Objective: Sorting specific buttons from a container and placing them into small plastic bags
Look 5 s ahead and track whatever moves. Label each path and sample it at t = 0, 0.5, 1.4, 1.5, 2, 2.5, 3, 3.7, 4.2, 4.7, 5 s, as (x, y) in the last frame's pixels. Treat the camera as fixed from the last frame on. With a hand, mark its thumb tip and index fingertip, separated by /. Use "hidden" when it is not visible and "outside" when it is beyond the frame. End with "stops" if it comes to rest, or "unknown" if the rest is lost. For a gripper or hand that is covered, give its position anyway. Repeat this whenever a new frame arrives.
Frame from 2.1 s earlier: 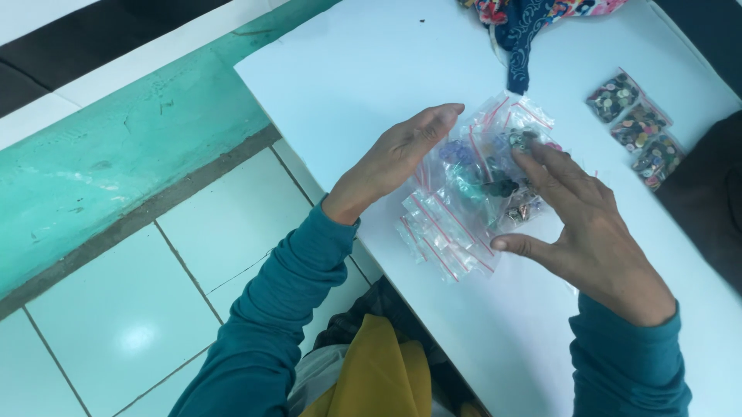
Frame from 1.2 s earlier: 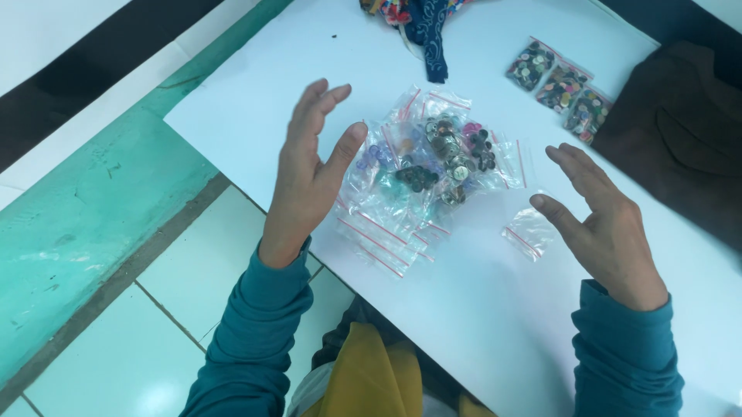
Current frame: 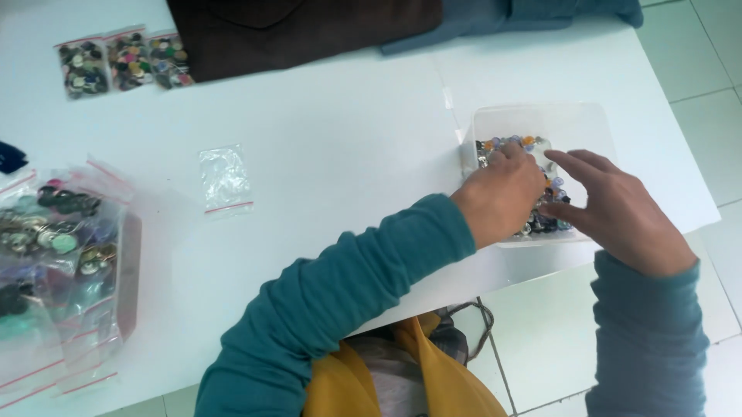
left hand: (515, 181)/(514, 162) (509, 201)/(503, 160) (497, 216)/(490, 174) (494, 222)/(494, 192) (489, 185)/(506, 184) (494, 197)/(499, 194) (496, 195)/(503, 204) (483, 178)/(486, 183) (494, 199)/(501, 202) (494, 213)/(495, 202) (485, 192)/(495, 199)
right hand: (543, 210)/(549, 153) (533, 217)/(524, 177) (516, 231)/(513, 181) (515, 229)/(527, 202) (543, 190)/(528, 174) (550, 188)/(520, 171) (525, 193)/(513, 186) (546, 185)/(533, 158) (541, 196)/(520, 195) (515, 210)/(509, 193) (542, 193)/(518, 184)

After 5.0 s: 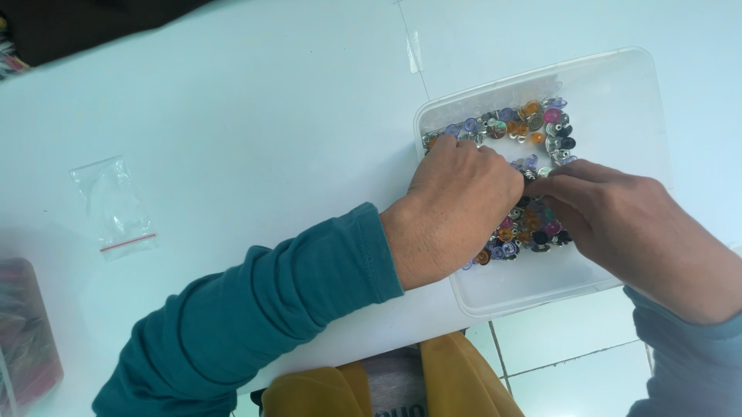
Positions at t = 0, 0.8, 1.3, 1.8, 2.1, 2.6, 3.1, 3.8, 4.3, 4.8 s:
round metal button: hidden hidden (544, 196) (406, 262) (278, 244) (250, 195) (229, 159) (235, 162) stops
left hand: (473, 197)/(485, 209) (499, 167)/(502, 178) (551, 196)/(543, 197) (380, 283)/(396, 267) (246, 260)/(271, 245) (225, 165)/(226, 159) (207, 170)/(207, 165) (218, 170)/(213, 162) (232, 170)/(219, 155) (239, 171)/(220, 153)
right hand: (554, 207)/(520, 191) (552, 193)/(527, 172) (544, 209)/(553, 181) (403, 271)/(417, 268) (281, 252)/(285, 259) (230, 170)/(226, 167) (255, 171)/(227, 152) (260, 160)/(245, 150) (264, 161)/(244, 144) (266, 164)/(241, 143)

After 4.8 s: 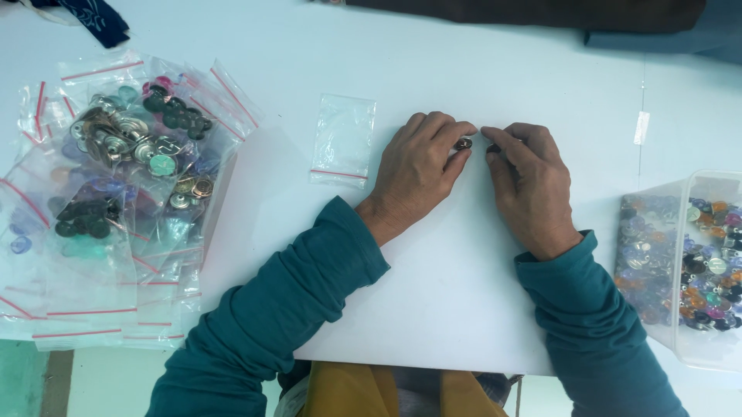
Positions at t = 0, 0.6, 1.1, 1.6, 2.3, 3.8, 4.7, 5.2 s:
round metal button: hidden hidden hidden hidden hidden (715, 208) (476, 171) (472, 172)
round metal button: hidden hidden hidden hidden hidden outside (496, 176) (491, 176)
left hand: (466, 152)/(469, 130) (510, 154)/(520, 119) outside (715, 229)/(707, 239) (683, 217)/(697, 232) (726, 212)/(717, 206) (471, 178)/(462, 171) (466, 175)/(456, 173)
right hand: (497, 156)/(488, 131) (548, 162)/(569, 121) outside (733, 275)/(717, 265) (682, 314)/(670, 310) outside (503, 177)/(504, 174) (501, 177)/(500, 173)

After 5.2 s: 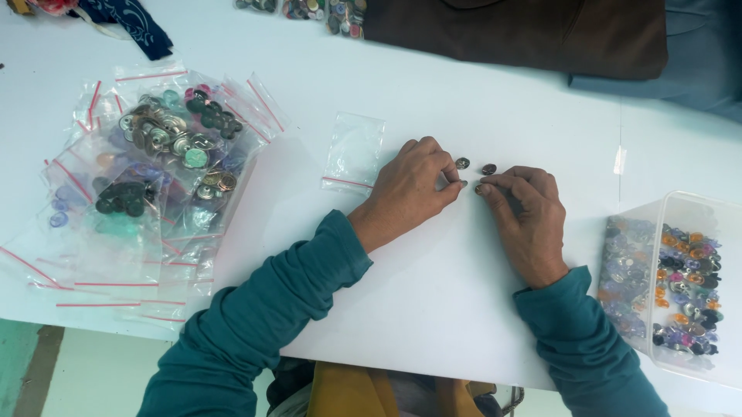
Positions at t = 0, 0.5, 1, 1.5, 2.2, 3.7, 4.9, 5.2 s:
round metal button: hidden hidden hidden hidden hidden hidden (522, 229) (487, 208)
left hand: (457, 184)/(448, 181) (457, 186)/(449, 178) (458, 184)/(451, 172) (488, 181)/(457, 142) (684, 284)/(713, 271) (662, 256)/(666, 276) (461, 199)/(457, 193) (458, 208)/(447, 203)
right hand: (489, 188)/(488, 185) (487, 188)/(487, 179) (489, 188)/(490, 175) (517, 183)/(533, 155) outside (693, 302)/(695, 310) (534, 234)/(537, 222) (496, 211)/(494, 201)

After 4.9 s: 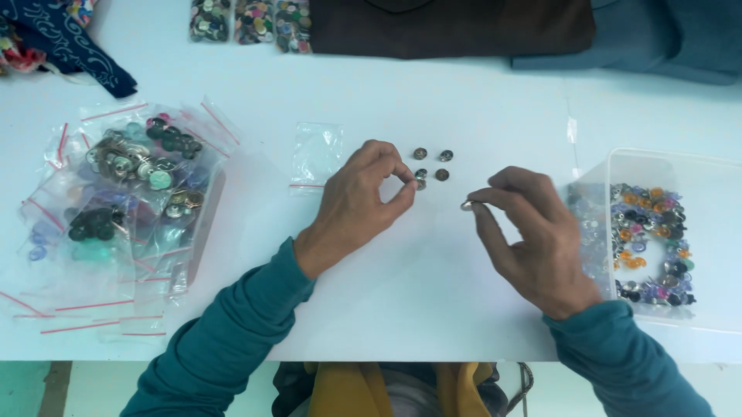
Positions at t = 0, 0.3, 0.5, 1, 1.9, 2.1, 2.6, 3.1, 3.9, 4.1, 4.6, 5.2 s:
round metal button: (467, 205) (445, 194) (441, 196) stops
left hand: (412, 186)/(407, 181) (416, 197)/(406, 194) (415, 197)/(404, 195) (415, 196)/(403, 193) (423, 192)/(412, 173) (454, 194)/(452, 180) (689, 284)/(722, 272) (607, 258)/(624, 261) (617, 250)/(623, 253) (620, 242)/(625, 249) (636, 234)/(633, 230) (658, 228)/(645, 222)
right hand: (477, 208)/(478, 196) (452, 195)/(450, 186) (450, 194)/(447, 188) (449, 196)/(445, 188) (466, 196)/(461, 186) (492, 213)/(488, 202) outside (682, 282)/(667, 270) (663, 264)/(648, 263) (667, 256)/(653, 240) (653, 269)/(644, 257) (656, 259)/(664, 262)

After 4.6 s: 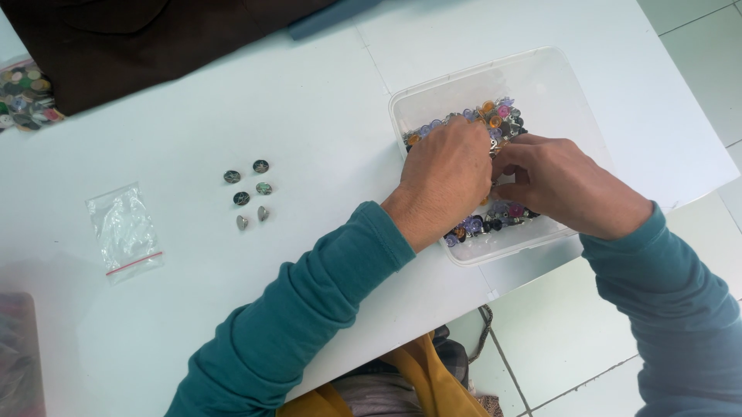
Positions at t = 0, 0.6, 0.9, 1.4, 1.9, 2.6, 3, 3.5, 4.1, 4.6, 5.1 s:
round metal button: hidden hidden hidden (377, 180) (257, 234) (273, 241) (270, 239) (260, 242) (260, 242) (260, 242) hidden
round metal button: hidden hidden hidden (403, 191) (275, 220) (278, 232) (277, 234) (280, 238) (280, 238) (280, 238) hidden
left hand: (476, 162)/(473, 158) (487, 149)/(476, 147) (490, 138)/(479, 143) (350, 202)/(330, 203) (230, 255)/(217, 254) (246, 255)/(235, 254) (243, 255)/(231, 254) (224, 247)/(210, 231) (454, 210)/(464, 199) (460, 231)/(464, 239) (442, 185)/(457, 197)
right hand: (499, 191)/(489, 183) (496, 182)/(504, 181) (502, 158)/(501, 147) (398, 208)/(396, 183) (271, 222)/(250, 218) (272, 242)/(246, 205) (270, 243)/(243, 208) (268, 231)/(240, 199) (492, 173)/(479, 160) (509, 200)/(484, 207) (514, 226)/(469, 241)

